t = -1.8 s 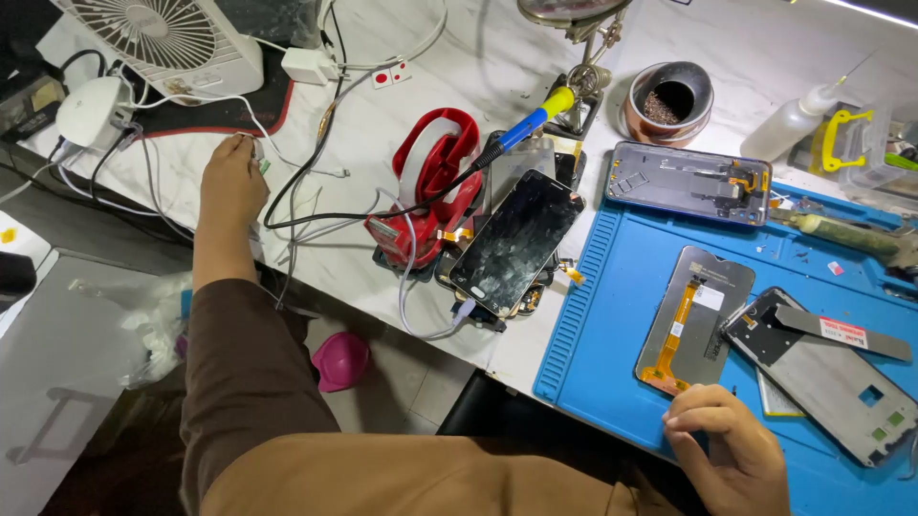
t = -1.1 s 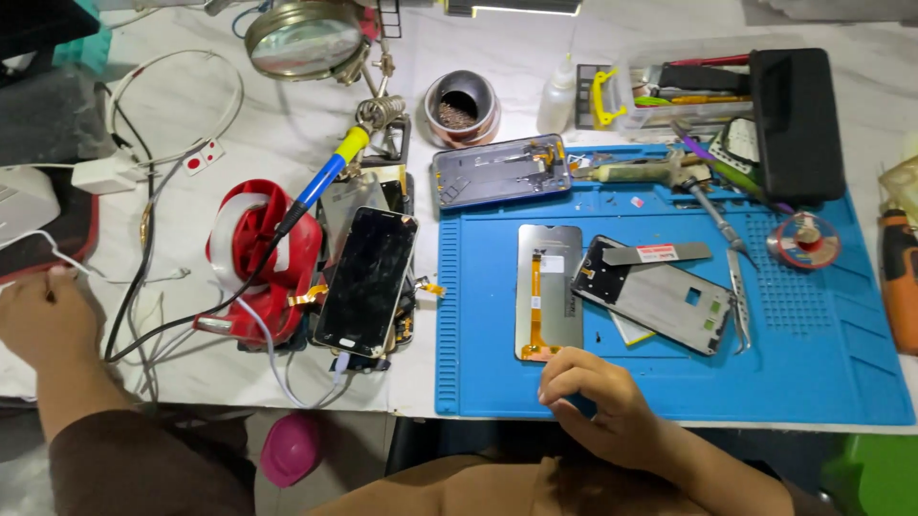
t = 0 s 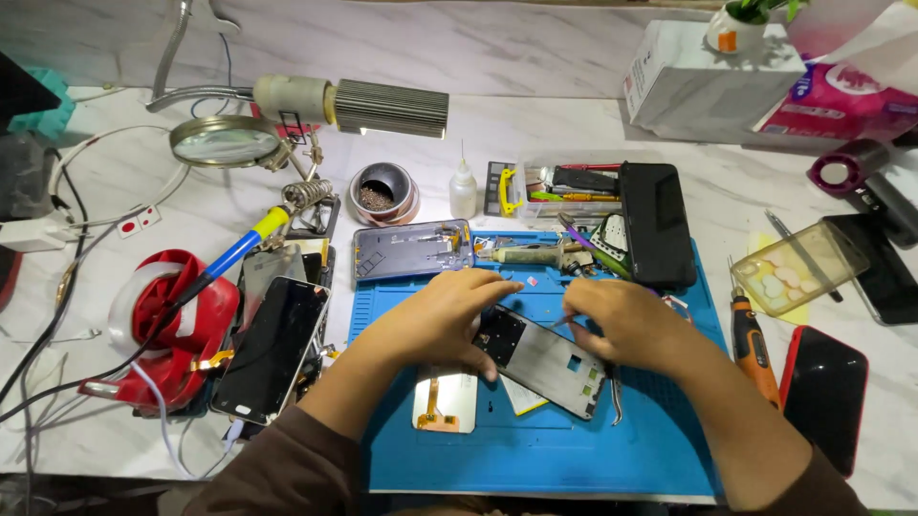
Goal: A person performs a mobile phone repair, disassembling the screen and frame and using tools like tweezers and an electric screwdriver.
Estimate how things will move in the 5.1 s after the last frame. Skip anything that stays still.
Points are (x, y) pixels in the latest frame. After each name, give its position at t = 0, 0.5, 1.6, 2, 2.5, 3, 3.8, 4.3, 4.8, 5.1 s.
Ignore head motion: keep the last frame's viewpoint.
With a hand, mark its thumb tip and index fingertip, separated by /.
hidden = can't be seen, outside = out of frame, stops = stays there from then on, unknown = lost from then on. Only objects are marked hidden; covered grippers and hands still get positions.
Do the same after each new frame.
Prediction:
grey and black phone midframe: (539, 360) (539, 351) (520, 336) (487, 310) (522, 314) (512, 311) stops
flat metal pry tool with red label: (568, 304) (600, 277) (594, 305) (541, 300) (547, 317) stops
left hand: (494, 387)/(518, 289) (497, 365)/(523, 281) (488, 308)/(510, 249) (462, 272)/(497, 246) (475, 306)/(468, 247) (314, 348)/(288, 290) (310, 324)/(319, 290) (219, 378)/(240, 339) (209, 420)/(237, 384) (227, 379)/(244, 326)
right hand: (577, 326)/(571, 318) (582, 281)/(572, 274) (550, 290)/(554, 286) (543, 318)/(542, 303) (518, 334)/(515, 301) (515, 325)/(514, 303) (518, 326)/(513, 303) (520, 329)/(513, 302) stops

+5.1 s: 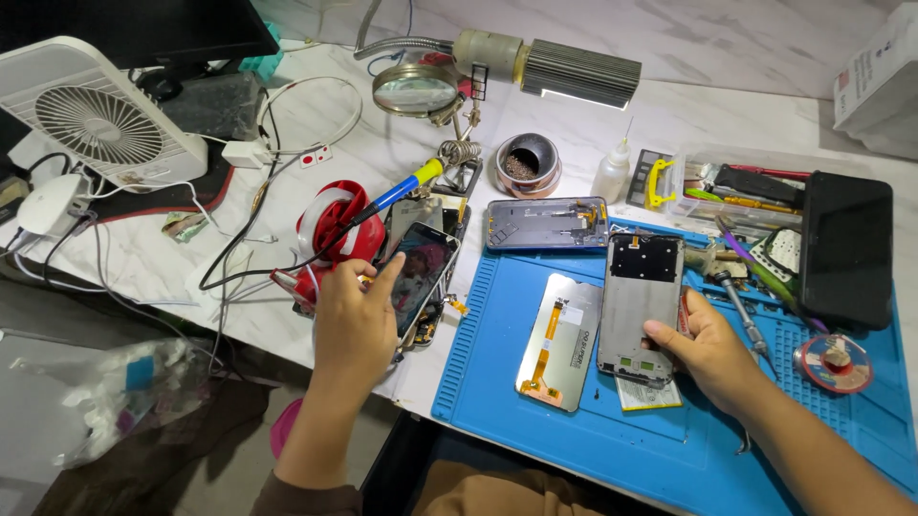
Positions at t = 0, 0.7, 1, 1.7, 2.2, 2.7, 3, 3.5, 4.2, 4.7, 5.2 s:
left hand: (374, 299)/(397, 257) (370, 302)/(395, 270) (348, 314)/(380, 290) (361, 311)/(394, 295) (363, 313)/(390, 289) (357, 307)/(379, 282) (379, 299)/(382, 276) (351, 304)/(386, 282) (341, 306)/(375, 280) (344, 310)/(378, 289) (338, 316)/(368, 303)

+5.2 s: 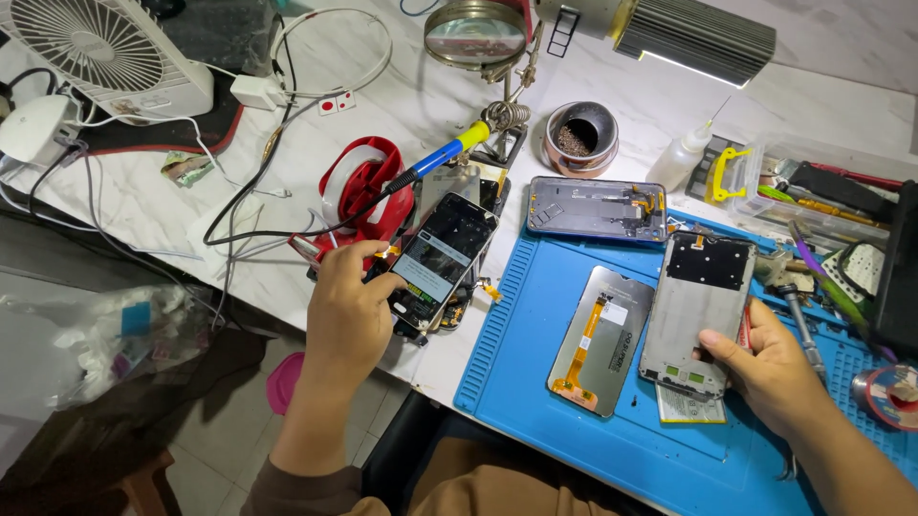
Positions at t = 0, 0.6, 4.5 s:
left hand: (363, 292)/(398, 281) (355, 288)/(390, 285) (341, 267)/(391, 241)

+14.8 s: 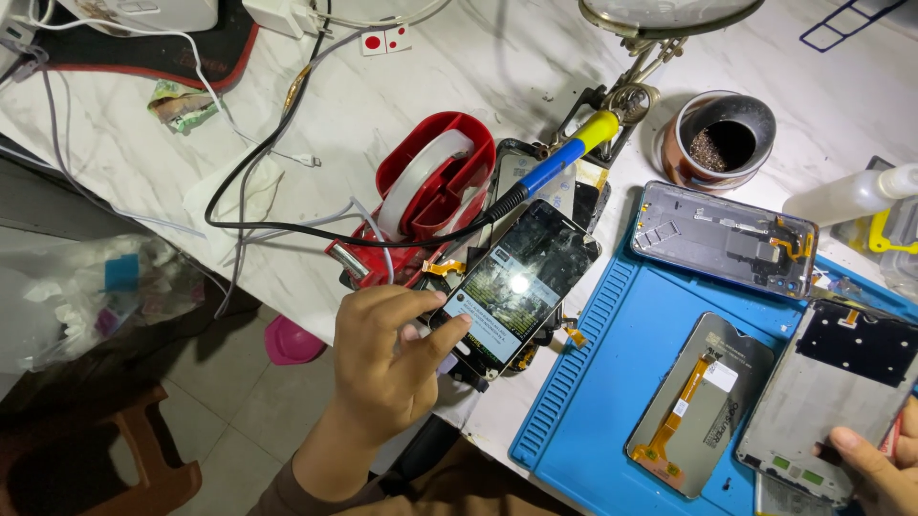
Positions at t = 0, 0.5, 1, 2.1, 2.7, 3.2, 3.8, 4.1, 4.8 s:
grey and black phone midframe: (826, 404) (827, 404) (826, 405) (824, 402) (825, 402) (824, 399) (813, 394) (880, 407) (849, 392)
left hand: (413, 329)/(463, 319) (410, 331)/(462, 312) (411, 319)/(459, 321) (420, 313)/(463, 315) (416, 317)/(460, 319) (431, 305)/(484, 304) (426, 305)/(482, 315) (407, 315)/(475, 314) (408, 328)/(463, 323)
right hand: (827, 428)/(860, 381) (825, 426)/(858, 380) (828, 430)/(855, 378) (829, 429)/(851, 379) (828, 428)/(852, 377) (828, 425)/(841, 378) (822, 434)/(825, 373) (846, 445)/(847, 393) (822, 432)/(813, 396)

